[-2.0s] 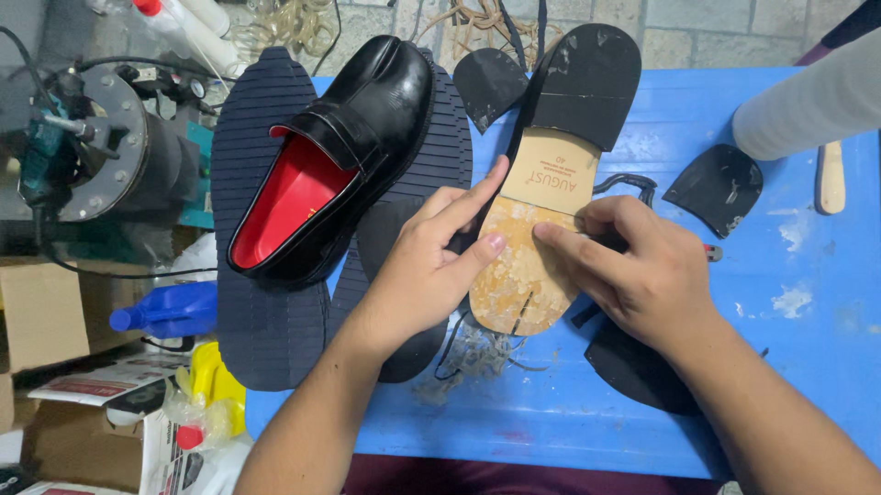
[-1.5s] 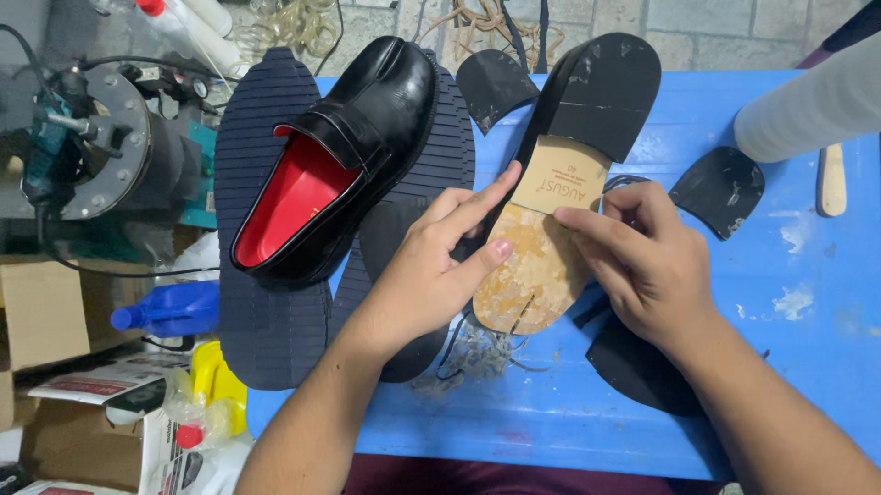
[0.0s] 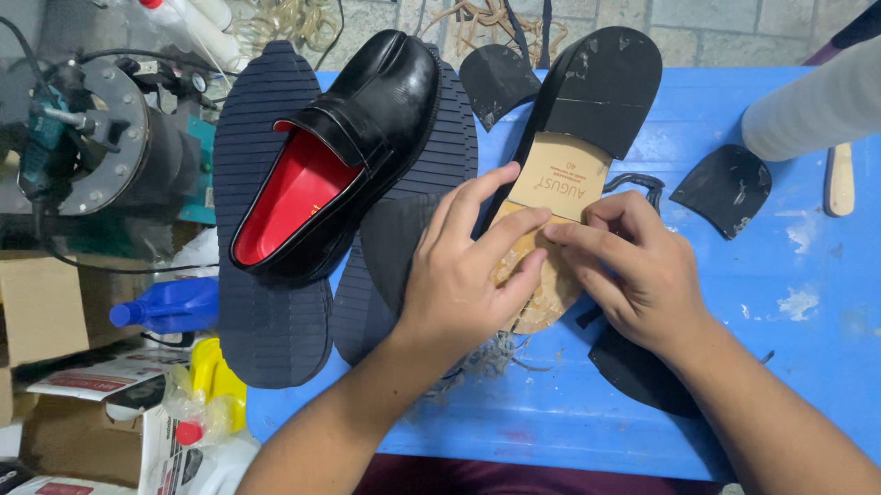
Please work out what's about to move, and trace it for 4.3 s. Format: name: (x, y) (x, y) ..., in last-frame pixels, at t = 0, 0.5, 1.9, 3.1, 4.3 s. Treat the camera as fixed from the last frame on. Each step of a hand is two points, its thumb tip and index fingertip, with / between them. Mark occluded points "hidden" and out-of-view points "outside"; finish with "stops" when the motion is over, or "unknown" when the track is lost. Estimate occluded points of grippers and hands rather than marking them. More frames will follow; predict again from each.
black loafer with tan sole stamped AUGUST: (562, 179) (549, 181) (555, 182) (545, 179) (528, 181)
red and silver utility knife: hidden (664, 243) (692, 250) stops
left hand: (535, 256)/(542, 212) (530, 232)/(526, 222) (525, 235)/(525, 230) (516, 294)/(525, 256) (517, 311)/(517, 271)
right hand: (574, 260)/(554, 226) (617, 234)/(646, 216) (546, 255)/(540, 220) (556, 256)/(551, 231) (542, 258)/(538, 232)

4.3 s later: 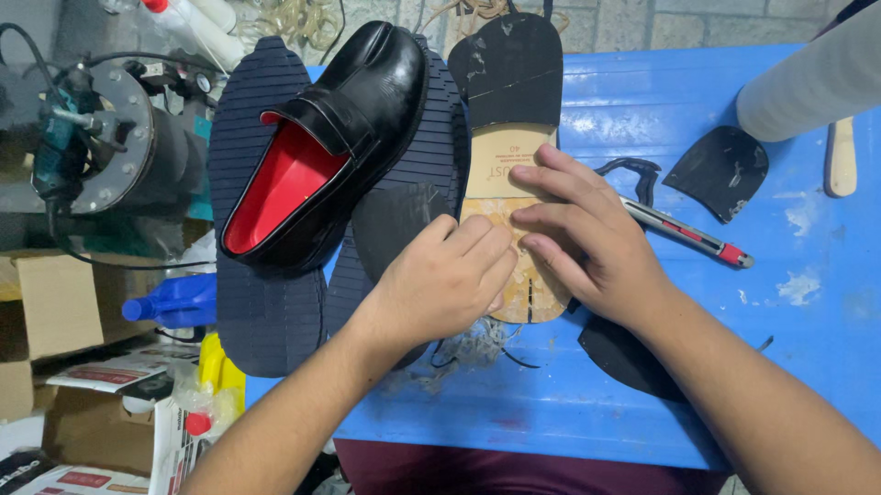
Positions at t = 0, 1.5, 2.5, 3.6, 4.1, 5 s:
left hand: (502, 297)/(502, 256) (499, 289)/(492, 270) (497, 286)/(497, 264) (507, 275)/(501, 270) (508, 277)/(501, 270) (508, 294)/(507, 273)
right hand: (527, 245)/(521, 217) (533, 280)/(517, 261) (542, 289)/(521, 264) (540, 292)/(526, 274) (521, 300)/(518, 269) (541, 296)/(543, 282)

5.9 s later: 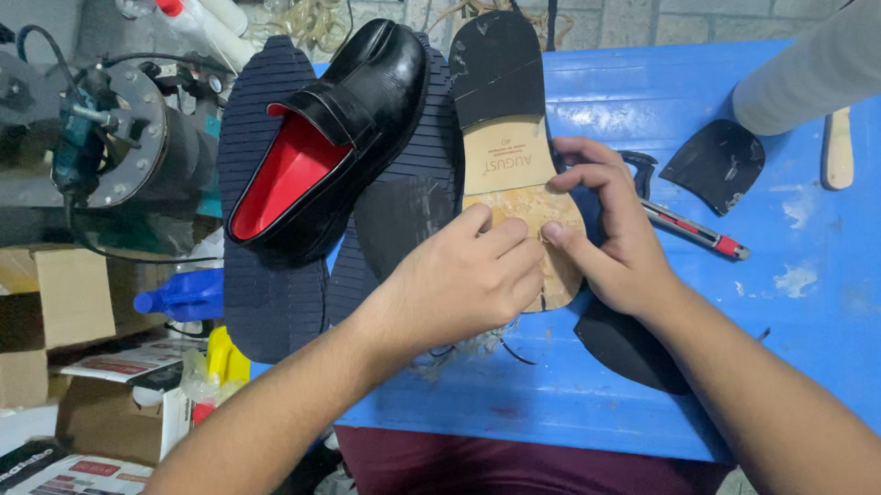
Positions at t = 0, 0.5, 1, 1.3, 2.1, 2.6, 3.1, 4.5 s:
black loafer with tan sole stamped AUGUST: (508, 161) (507, 163) (509, 163) (511, 164) (565, 135) (553, 129) (537, 128) (533, 125)
left hand: (515, 283)/(513, 275) (531, 278)/(549, 244) (527, 286)/(531, 272) (554, 288)/(568, 263) (487, 262)/(486, 160) (473, 248)/(475, 205) (492, 250)/(484, 242) (484, 246)/(475, 235)
right hand: (550, 227)/(558, 184) (560, 224)/(559, 185) (558, 221)/(560, 186) (563, 217)/(562, 185) (558, 220)/(577, 157) (535, 222)/(558, 144) (526, 226)/(540, 147) (502, 243)/(506, 226)

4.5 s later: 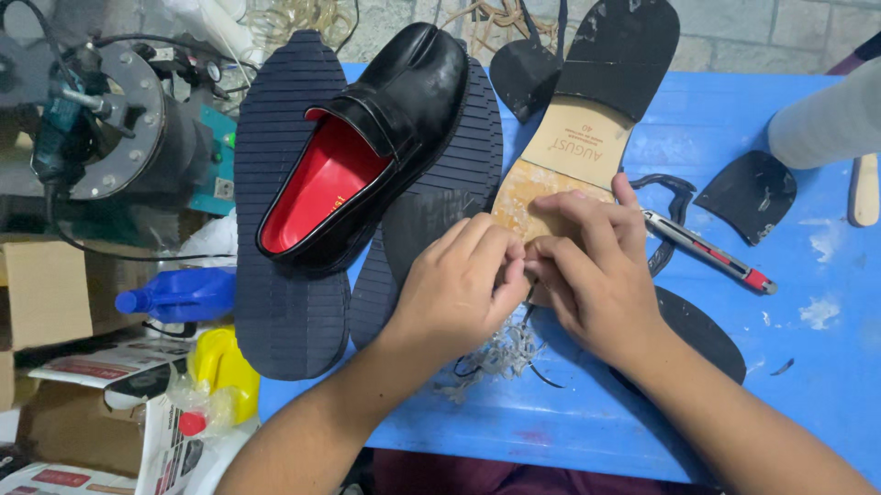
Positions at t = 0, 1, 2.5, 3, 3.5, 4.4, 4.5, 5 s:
left hand: (518, 270)/(511, 258) (524, 262)/(521, 249) (520, 274)/(531, 260) (513, 270)/(518, 261) (530, 285)/(520, 263) (515, 265)/(508, 258) (510, 263)/(503, 256) (526, 268)/(511, 280)
right hand: (531, 266)/(540, 249) (567, 256)/(564, 253) (569, 264)/(556, 244) (568, 263)/(557, 243) (565, 263)/(556, 246) stops

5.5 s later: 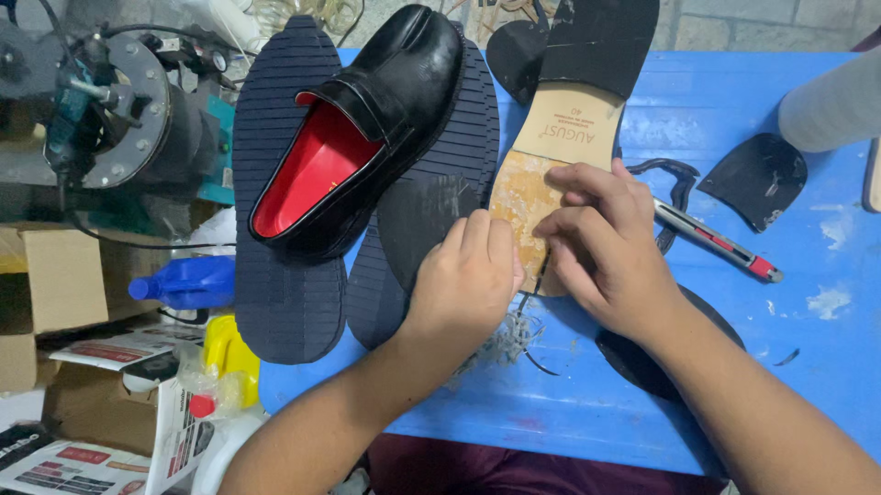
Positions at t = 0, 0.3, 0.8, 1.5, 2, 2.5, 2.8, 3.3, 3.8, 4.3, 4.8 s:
black loafer with tan sole stamped AUGUST: (569, 132) (570, 130) (572, 140) (558, 151) (552, 147) (551, 151) (569, 150) (563, 151) (580, 152) (560, 138) (582, 139)
red and silver utility knife: (709, 238) (709, 238) (709, 238) (709, 238) (709, 238) (709, 238) (709, 238) (709, 238) (709, 238) (676, 219) (668, 275)
left hand: (515, 253)/(501, 246) (502, 242)/(491, 233) (476, 226)/(496, 198) (524, 263)/(521, 244) (538, 264)/(526, 245) (486, 183)/(475, 184) (570, 242)/(539, 141) (553, 211)/(515, 116) (555, 281)/(534, 112) (547, 220)/(521, 122) (564, 248)/(580, 159)
right hand: (556, 251)/(548, 234) (559, 251)/(548, 234) (576, 246)/(572, 223) (574, 237)/(594, 188) (573, 237)/(590, 186) (573, 237)/(591, 194) (599, 229)/(613, 201) (622, 210)/(627, 206) (625, 207)/(627, 203) (641, 225)/(655, 189) (618, 284)/(626, 254)

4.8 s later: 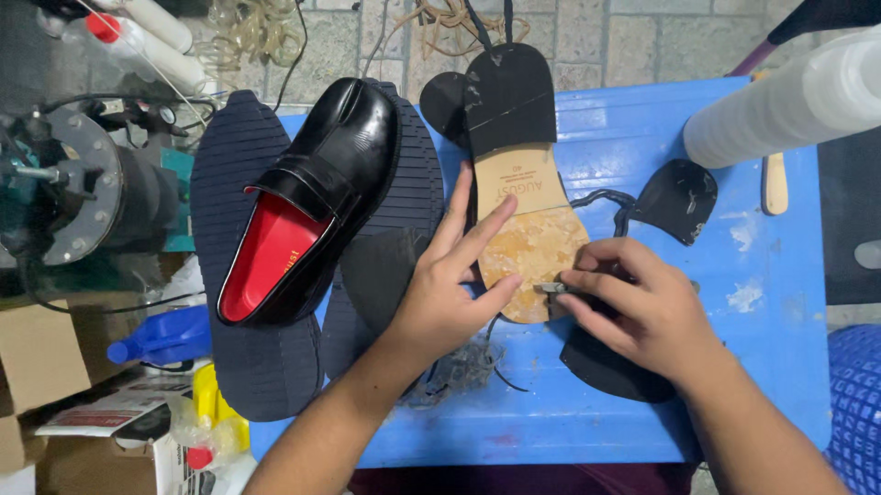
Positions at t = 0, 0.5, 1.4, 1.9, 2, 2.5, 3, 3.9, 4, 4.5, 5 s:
black loafer with tan sole stamped AUGUST: (519, 183) (528, 180) (510, 181) (511, 181) (511, 181) (520, 188) (447, 321) (452, 299) stops
red and silver utility knife: (613, 289) (615, 284) (619, 274) (619, 274) (619, 275) (626, 275) (656, 261) (608, 275) stops
left hand: (518, 279)/(519, 202) (526, 280)/(525, 212) (529, 281)/(529, 272) (531, 299)/(522, 283) (528, 300)/(515, 284) (543, 218)/(619, 197) (483, 330)/(468, 211) (488, 300)/(455, 199) (490, 306)/(457, 201) (489, 301)/(460, 200) (485, 307)/(454, 205)
right hand: (571, 302)/(573, 277) (571, 304)/(552, 268) (569, 279)/(574, 239) (572, 279)/(577, 241) (572, 279)/(577, 241) (576, 282)/(592, 231) (661, 267)/(677, 243) (580, 266)/(573, 230) (581, 266)/(573, 230) (586, 253)/(578, 223) (583, 260)/(576, 231)

